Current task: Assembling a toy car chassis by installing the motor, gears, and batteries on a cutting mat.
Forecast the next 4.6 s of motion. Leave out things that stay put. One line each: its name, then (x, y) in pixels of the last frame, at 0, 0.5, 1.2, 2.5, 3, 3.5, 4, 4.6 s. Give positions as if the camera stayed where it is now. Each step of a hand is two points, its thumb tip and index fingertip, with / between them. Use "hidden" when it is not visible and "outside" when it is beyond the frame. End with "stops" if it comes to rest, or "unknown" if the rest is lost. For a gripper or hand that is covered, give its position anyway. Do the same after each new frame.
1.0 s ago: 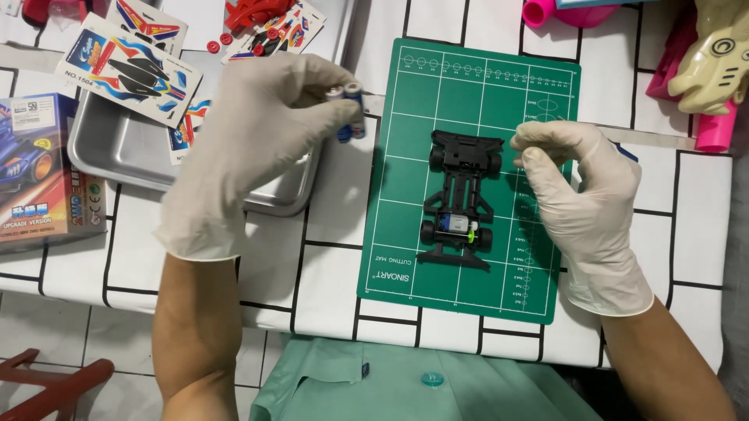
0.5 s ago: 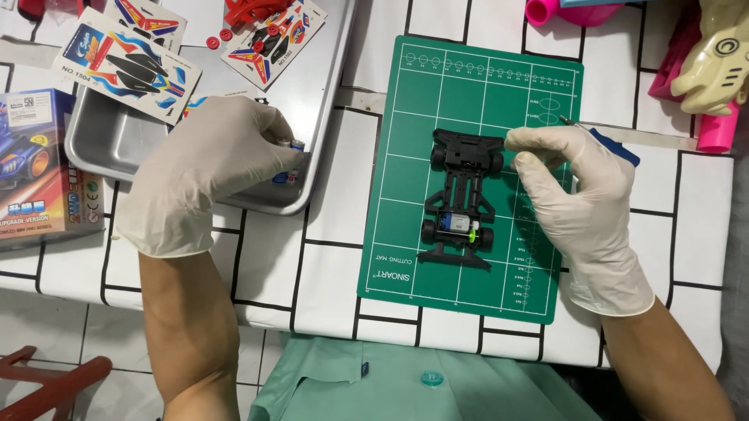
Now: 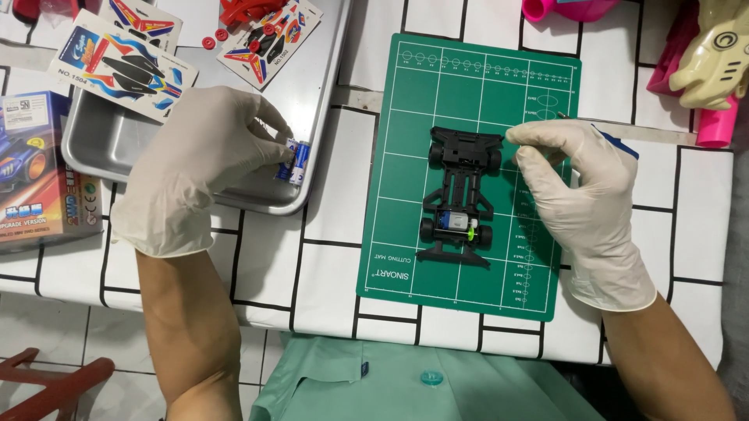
black toy car chassis: (460, 196) (460, 196) (460, 196) (466, 190) (478, 143) (481, 107) (473, 107) (475, 107)
small black plastic clip: hidden (259, 114) (393, 133) (491, 174) (499, 124) (487, 88) (480, 85) (477, 89)
left hand: (285, 154)/(286, 145) (263, 146)/(270, 101) (385, 144)/(378, 148) (457, 245)/(475, 115) (468, 187)/(489, 66) (468, 104)/(483, 63) (466, 96)/(475, 73) (466, 103)/(470, 61)
right hand: (521, 143)/(517, 136) (522, 141)/(518, 136) (501, 155)/(502, 152) (485, 175)/(500, 164) (496, 130)/(510, 114) (496, 93)/(499, 81) (493, 86)/(499, 69) (491, 80)/(493, 81)

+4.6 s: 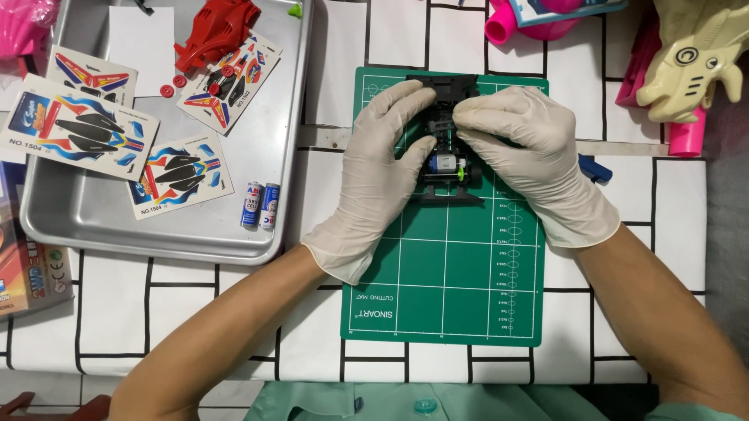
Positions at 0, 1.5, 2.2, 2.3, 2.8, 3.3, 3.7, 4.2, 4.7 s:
red toy car body shell: (218, 33) (218, 33) (218, 33) (218, 33) (218, 33) (218, 33) (228, 23) (241, 5) (435, 111)
left hand: (435, 136)/(434, 96) (451, 153)/(445, 114) (449, 156)/(443, 117) (449, 156)/(443, 117) (449, 140)/(442, 86) (235, 44)/(195, 53) (227, 51)/(213, 52) (232, 22)/outside (394, 68)/(425, 33)
right hand: (456, 115)/(457, 118) (462, 122)/(460, 121) (491, 125)/(460, 124) (495, 127)/(460, 123) (499, 122)/(466, 120) (498, 123)/(469, 123) (493, 123)/(468, 125) (496, 117)/(474, 120) (500, 139)/(502, 84)

